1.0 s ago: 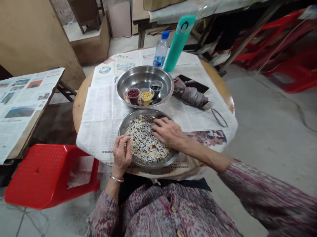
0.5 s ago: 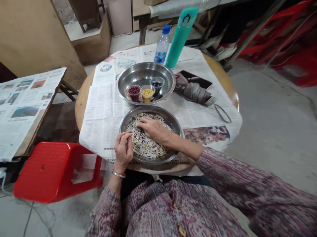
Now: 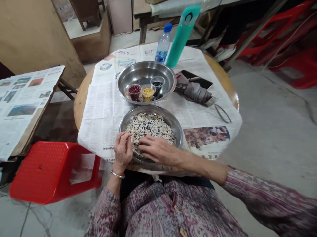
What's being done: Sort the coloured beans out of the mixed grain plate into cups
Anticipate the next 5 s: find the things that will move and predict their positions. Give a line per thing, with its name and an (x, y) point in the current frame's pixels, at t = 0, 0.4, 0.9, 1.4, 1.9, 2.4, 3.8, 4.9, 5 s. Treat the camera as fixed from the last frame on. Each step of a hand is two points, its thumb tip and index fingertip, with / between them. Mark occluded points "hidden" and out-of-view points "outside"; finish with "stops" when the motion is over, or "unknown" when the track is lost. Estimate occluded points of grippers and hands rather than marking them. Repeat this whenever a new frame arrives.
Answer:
left hand: (129, 138)/(133, 135) (129, 138)/(132, 135) (129, 138)/(133, 135) (130, 139)/(132, 136) (130, 140)/(133, 137) (130, 139)/(134, 136) (149, 123)/(141, 113) (158, 135)/(162, 131) (158, 138)/(163, 140)
right hand: (142, 151)/(139, 150) (154, 130)/(151, 130) (152, 133)/(148, 135) (161, 80)/(159, 82) (155, 80)/(158, 83) (142, 152)/(146, 156) (170, 135)/(166, 135) (173, 136)/(166, 133) (174, 136)/(167, 133)

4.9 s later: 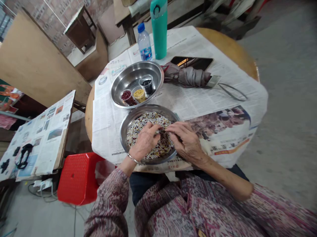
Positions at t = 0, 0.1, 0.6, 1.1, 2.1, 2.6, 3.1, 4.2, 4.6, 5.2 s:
left hand: (159, 134)/(162, 130) (159, 138)/(165, 138) (159, 151)/(166, 150) (157, 131)/(161, 124) (152, 135)/(157, 136) (140, 136)/(143, 129) (161, 129)/(165, 125) (160, 129)/(161, 116) (159, 132)/(164, 132) (165, 142)/(171, 139)

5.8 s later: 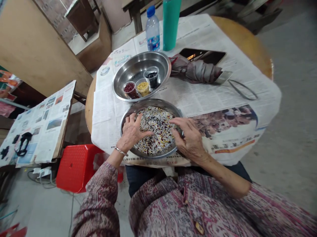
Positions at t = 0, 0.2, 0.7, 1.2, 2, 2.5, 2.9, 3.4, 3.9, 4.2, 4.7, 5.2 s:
mixed grains and beans: (154, 130) (153, 131) (151, 131) (151, 131) (153, 131) (152, 132) (151, 131) (150, 132) (151, 132) (147, 134) (151, 134) (145, 132)
left hand: (149, 129)/(143, 115) (152, 123)/(156, 122) (141, 140)/(142, 137) (150, 125)/(159, 122) (152, 144)/(151, 136) (136, 126)/(139, 124) (148, 143)/(152, 139) (164, 129)/(165, 118) (141, 136)/(142, 136) (133, 138)/(137, 138) (134, 138)/(137, 140) (134, 140)/(131, 132)
right hand: (173, 129)/(167, 122) (173, 129)/(167, 122) (172, 129)/(167, 124) (172, 130)/(167, 125) (172, 130)/(167, 126) (172, 130)/(166, 125) (171, 131)/(166, 126) (172, 130)/(166, 126) (172, 131)/(167, 127) (158, 140)/(155, 140) (152, 116)/(148, 115) (141, 144)/(140, 144)

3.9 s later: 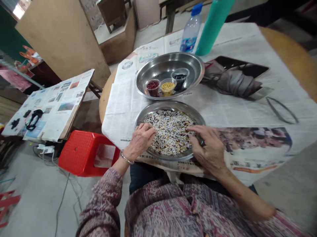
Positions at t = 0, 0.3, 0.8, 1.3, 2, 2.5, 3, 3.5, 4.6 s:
mixed grains and beans: (168, 132) (164, 132) (166, 134) (162, 130) (164, 132) (165, 130) (162, 133) (164, 132) (163, 128)
left hand: (156, 133)/(156, 134) (147, 134)/(151, 135) (148, 134)/(151, 136) (149, 135)/(148, 127) (149, 134)/(151, 135) (149, 134)/(150, 129) stops
right hand: (191, 135)/(186, 130) (173, 141)/(170, 141) (170, 117)/(166, 115) (154, 141)/(152, 141) (171, 121)/(167, 121) (152, 142)/(149, 143) (170, 130)/(167, 130) (159, 126)/(156, 126) (161, 135)/(155, 137)

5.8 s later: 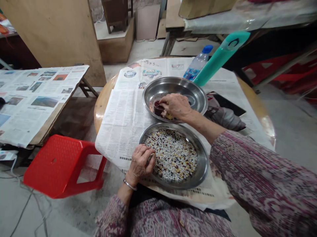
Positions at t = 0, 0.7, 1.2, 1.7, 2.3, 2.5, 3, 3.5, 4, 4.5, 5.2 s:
left hand: (154, 156)/(157, 153) (153, 155)/(156, 153) (152, 155)/(153, 145) (153, 155)/(154, 147) stops
right hand: (159, 102)/(157, 104) (168, 143)/(162, 143) (160, 157)/(157, 158) (163, 158)/(157, 158) (161, 151)/(158, 154) (169, 172)/(162, 173) (160, 147)/(160, 140) (162, 173)/(157, 175) (154, 149)/(151, 140) (182, 165)/(180, 170) (153, 160)/(149, 155)

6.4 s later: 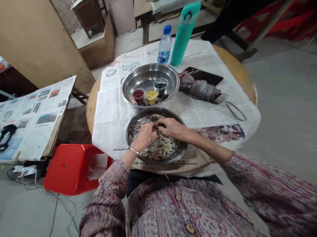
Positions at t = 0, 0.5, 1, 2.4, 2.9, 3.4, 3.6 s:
left hand: (153, 130)/(157, 130) (150, 150)/(153, 146) (150, 136)/(153, 131) (150, 136)/(145, 124) (156, 145)/(158, 133) (164, 138)/(166, 135) (149, 128)/(150, 128)
right hand: (160, 127)/(155, 127) (171, 139)/(166, 137) (160, 135)/(153, 131) (160, 128)/(156, 121) (165, 139)/(159, 140) (172, 130)/(163, 128) (170, 131)/(162, 130)

